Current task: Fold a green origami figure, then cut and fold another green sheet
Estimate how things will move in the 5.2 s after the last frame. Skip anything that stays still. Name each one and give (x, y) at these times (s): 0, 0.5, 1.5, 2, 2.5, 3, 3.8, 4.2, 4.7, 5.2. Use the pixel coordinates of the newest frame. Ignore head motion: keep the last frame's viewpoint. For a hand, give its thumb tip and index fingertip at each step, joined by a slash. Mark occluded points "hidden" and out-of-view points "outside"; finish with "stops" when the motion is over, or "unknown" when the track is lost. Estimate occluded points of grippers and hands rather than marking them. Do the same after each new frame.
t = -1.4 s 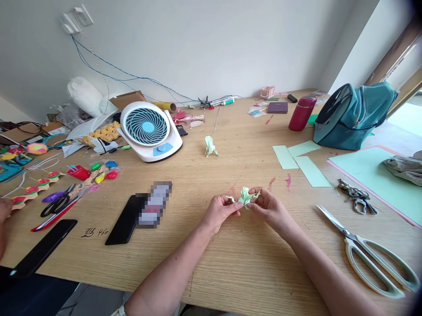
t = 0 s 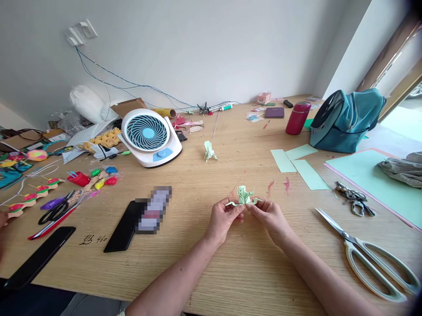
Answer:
green origami figure: (243, 197) (247, 196) (253, 201) (248, 202) (245, 199) (245, 201) (243, 199) (244, 199) (243, 197) (224, 180)
left hand: (247, 205)/(242, 205) (243, 206)/(240, 206) (246, 208)/(241, 212) (246, 205)/(243, 202) (246, 205)/(241, 207) (246, 206)/(240, 209) (246, 205)/(241, 210) (245, 205)/(239, 211) (243, 203)/(239, 206) (226, 183)/(224, 188)
right hand: (245, 204)/(247, 210) (245, 204)/(252, 212) (244, 206)/(250, 214) (248, 202)/(248, 213) (242, 207)/(247, 213) (241, 210)/(249, 215) (243, 208)/(249, 213) (243, 209)/(249, 214) (244, 205)/(248, 212) (253, 196)/(250, 191)

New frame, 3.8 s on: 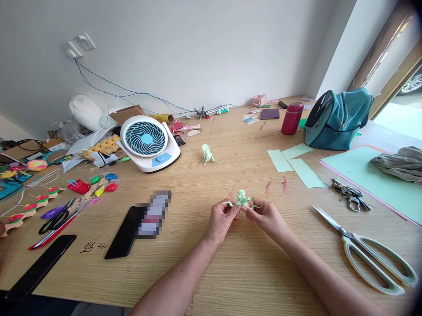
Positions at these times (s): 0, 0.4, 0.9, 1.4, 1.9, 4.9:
green origami figure: (241, 199) (241, 200) (240, 197) (222, 182) (223, 174) (223, 174)
left hand: (244, 205)/(240, 211) (243, 206)/(238, 212) (241, 203)/(238, 206) (224, 184)/(222, 190) unknown
right hand: (241, 208)/(248, 214) (241, 209)/(247, 214) (242, 205)/(246, 213) (251, 197)/(248, 191) (253, 195)/(249, 192) unknown

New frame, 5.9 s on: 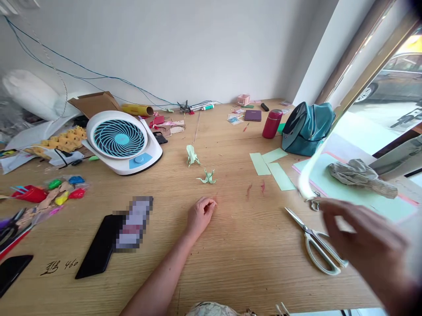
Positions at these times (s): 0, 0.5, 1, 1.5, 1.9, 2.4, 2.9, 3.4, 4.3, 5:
large light green paper sheet: (275, 201) (236, 223) (238, 233) (233, 246) (233, 235) (235, 226) (233, 228) (223, 252) (228, 242) (229, 232)
left hand: (214, 204)/(216, 208) (217, 206)/(206, 218) (214, 209)/(214, 212) (207, 184)/(212, 184) (215, 182)/(219, 181) (209, 252)/(211, 250) (203, 241)/(203, 246) (187, 238)/(188, 238) (231, 235)/(221, 235) (208, 182)/(204, 186)

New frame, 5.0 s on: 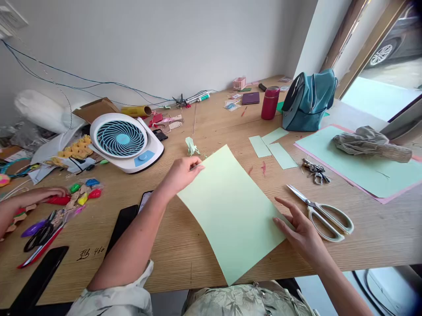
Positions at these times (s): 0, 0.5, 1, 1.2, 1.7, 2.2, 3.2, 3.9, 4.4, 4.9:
large light green paper sheet: (229, 211) (245, 212) (247, 217) (239, 230) (231, 238) (233, 236) (239, 230) (245, 233) stops
left hand: (204, 167)/(202, 172) (234, 207)/(237, 198) (219, 258)/(227, 264) (224, 271)/(218, 282) (226, 217)/(220, 205) (230, 210)/(225, 205) (238, 208)/(236, 214) (241, 211)/(235, 219) (240, 213)/(235, 220) (240, 214)/(233, 222)
right hand: (276, 218)/(273, 203) (288, 246)/(274, 222) (282, 251)/(272, 249) (283, 257)/(287, 267) (263, 230)/(281, 240) (259, 219)/(275, 226) (255, 199)/(263, 204) (261, 199)/(265, 207) stops

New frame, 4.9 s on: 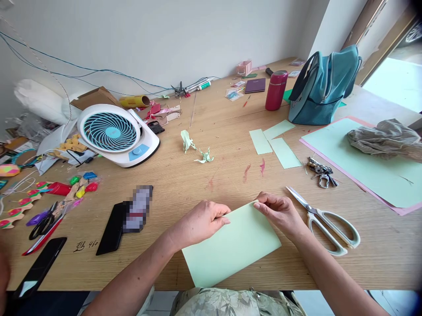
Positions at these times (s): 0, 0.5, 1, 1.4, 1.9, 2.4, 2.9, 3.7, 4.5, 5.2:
large light green paper sheet: (231, 244) (238, 232) (236, 223) (235, 223) (232, 226) (232, 225) (231, 225) (231, 226) (233, 227) (239, 228)
left hand: (228, 221)/(220, 229) (221, 219)/(219, 223) (201, 208)/(197, 211) (196, 202)/(196, 207) (195, 202)/(196, 206) (195, 201)/(195, 206) (199, 201)/(196, 208) (200, 203)/(199, 207) (203, 204)/(213, 203) (240, 225)/(231, 216)
right hand: (254, 203)/(259, 214) (258, 200)/(262, 207) (264, 196)/(268, 200) (263, 196)/(267, 200) (260, 198)/(263, 202) (260, 197)/(263, 202) (255, 199)/(260, 206) (254, 200)/(258, 205) (254, 200)/(254, 202) (253, 201)/(253, 203)

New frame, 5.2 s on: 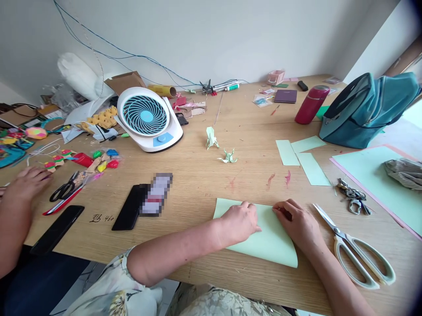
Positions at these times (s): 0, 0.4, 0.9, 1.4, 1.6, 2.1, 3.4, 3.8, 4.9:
left hand: (260, 231)/(250, 220) (267, 241)/(256, 215) (257, 227)/(261, 208) (254, 245)/(262, 212) (251, 245)/(260, 213) (250, 243)/(261, 213) (252, 243)/(249, 209) (246, 243)/(249, 208) (251, 224)/(251, 202)
right hand: (277, 209)/(275, 211) (277, 209)/(275, 211) (249, 215)/(249, 199) (245, 220)/(250, 201) (245, 220)/(249, 203) (243, 222)/(250, 203) (253, 223)/(248, 206) (250, 219)/(248, 203) (255, 224)/(250, 202)

